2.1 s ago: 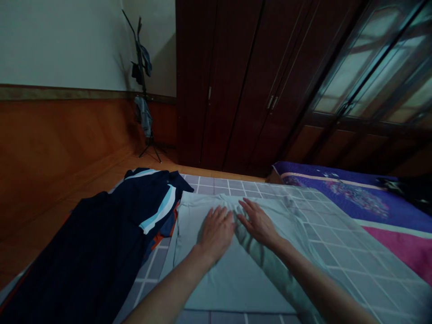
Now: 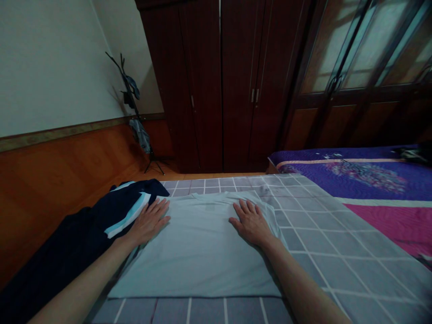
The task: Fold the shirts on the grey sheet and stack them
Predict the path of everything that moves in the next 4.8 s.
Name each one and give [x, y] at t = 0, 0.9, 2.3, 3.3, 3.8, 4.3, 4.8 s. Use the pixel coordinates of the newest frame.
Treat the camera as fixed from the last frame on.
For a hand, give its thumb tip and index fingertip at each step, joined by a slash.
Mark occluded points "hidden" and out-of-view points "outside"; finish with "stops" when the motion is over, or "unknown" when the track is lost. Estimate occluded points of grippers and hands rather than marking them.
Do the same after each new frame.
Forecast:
light grey shirt: [201, 243] [201, 243] [178, 239] [163, 239] [155, 242] [155, 246] [169, 307]
left hand: [169, 219]/[171, 206] [147, 274]/[155, 245] [134, 232]/[145, 229] unknown
right hand: [232, 219]/[235, 205] [252, 230]/[255, 213] [249, 233]/[251, 226] [192, 280]/[198, 259] [197, 283]/[204, 279] [204, 277]/[205, 284] [240, 280]/[243, 279]

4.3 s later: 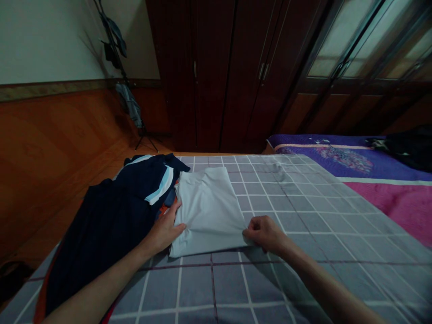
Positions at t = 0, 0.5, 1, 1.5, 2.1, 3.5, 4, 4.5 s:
light grey shirt: [208, 211] [242, 249] [237, 238] [243, 229] [241, 241] stops
left hand: [185, 224]/[183, 204] [196, 215]/[193, 205] [198, 209]/[194, 196] [203, 210]/[209, 199] [216, 225]/[215, 205] [223, 243]/[219, 208] [230, 264]/[229, 221] [235, 294]/[237, 235]
right hand: [249, 231]/[252, 235] [282, 231]/[279, 231] [239, 185]/[243, 192] [241, 182]/[241, 185] [220, 209]/[218, 190] [232, 243]/[231, 209] [247, 251]/[244, 218] [273, 293]/[267, 247]

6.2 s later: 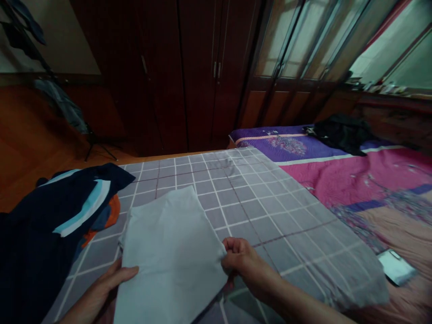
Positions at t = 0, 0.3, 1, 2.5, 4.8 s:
light grey shirt: [170, 257] [207, 248] [280, 182] [264, 190] [264, 190]
navy shirt with light blue and white stripes: [44, 234] [44, 234] [44, 234] [44, 234] [115, 200]
right hand: [226, 268]/[222, 260] [281, 229]/[275, 229] [313, 190]/[317, 188] [251, 198]/[250, 187] [197, 178]/[193, 175]

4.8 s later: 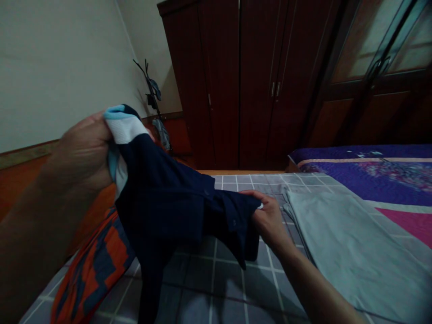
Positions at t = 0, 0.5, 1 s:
navy shirt with light blue and white stripes: [175, 207] [209, 211] [189, 214]
left hand: [132, 116]/[137, 120] [155, 114]/[162, 114] [144, 183]/[153, 187]
right hand: [236, 203]/[233, 199] [254, 138]/[259, 144] [243, 208]/[246, 211]

